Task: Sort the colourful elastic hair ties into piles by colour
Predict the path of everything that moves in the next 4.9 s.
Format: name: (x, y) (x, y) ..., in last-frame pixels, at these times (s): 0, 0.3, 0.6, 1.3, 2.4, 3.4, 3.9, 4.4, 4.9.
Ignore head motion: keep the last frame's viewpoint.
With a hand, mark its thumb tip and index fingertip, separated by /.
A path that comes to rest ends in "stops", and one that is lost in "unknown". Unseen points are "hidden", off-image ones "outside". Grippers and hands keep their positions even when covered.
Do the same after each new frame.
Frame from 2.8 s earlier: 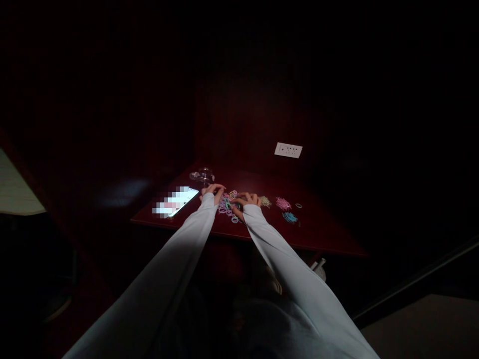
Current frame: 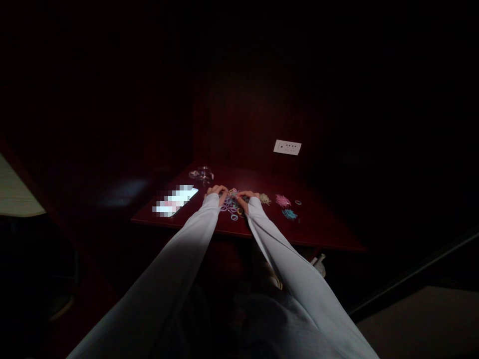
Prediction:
right hand: (234, 194)/(234, 197) (237, 195)/(236, 198) (239, 199)/(237, 198) (228, 203)/(228, 200) (235, 197)/(235, 198) stops

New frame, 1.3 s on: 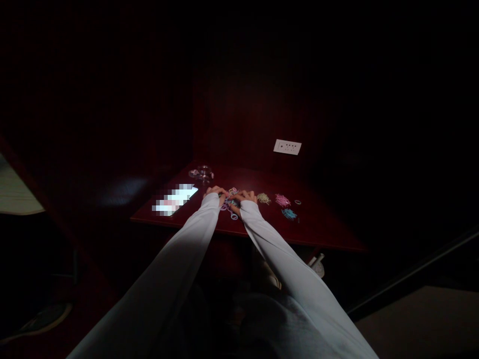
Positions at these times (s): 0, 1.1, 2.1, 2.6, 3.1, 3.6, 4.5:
right hand: (227, 202)/(227, 200) (234, 196)/(234, 197) stops

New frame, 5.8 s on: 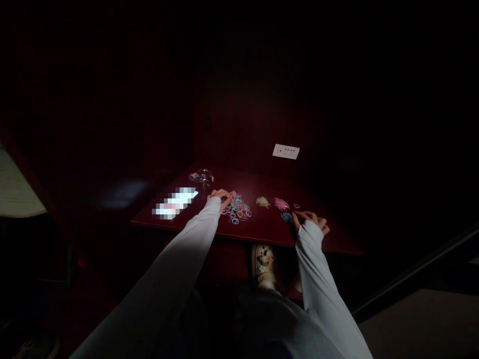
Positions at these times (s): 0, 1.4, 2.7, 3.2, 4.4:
left hand: (229, 198)/(230, 201) (227, 200)/(227, 203) (227, 206)/(228, 196) (230, 216)/(231, 202) (237, 217)/(232, 203)
right hand: (294, 212)/(293, 214) (278, 231)/(285, 243) (266, 227)/(260, 216) (254, 226)/(256, 208) (249, 223)/(258, 213)

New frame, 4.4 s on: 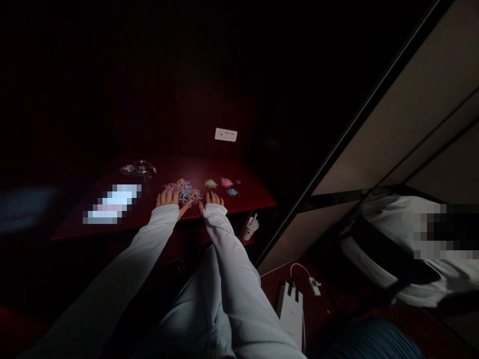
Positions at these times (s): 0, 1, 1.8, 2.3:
left hand: (188, 201)/(181, 189) (188, 201)/(181, 191) (186, 204)/(182, 193) (176, 189)/(183, 188)
right hand: (200, 203)/(207, 193) (200, 203)/(207, 193) (202, 202)/(207, 193) (206, 189)/(205, 187)

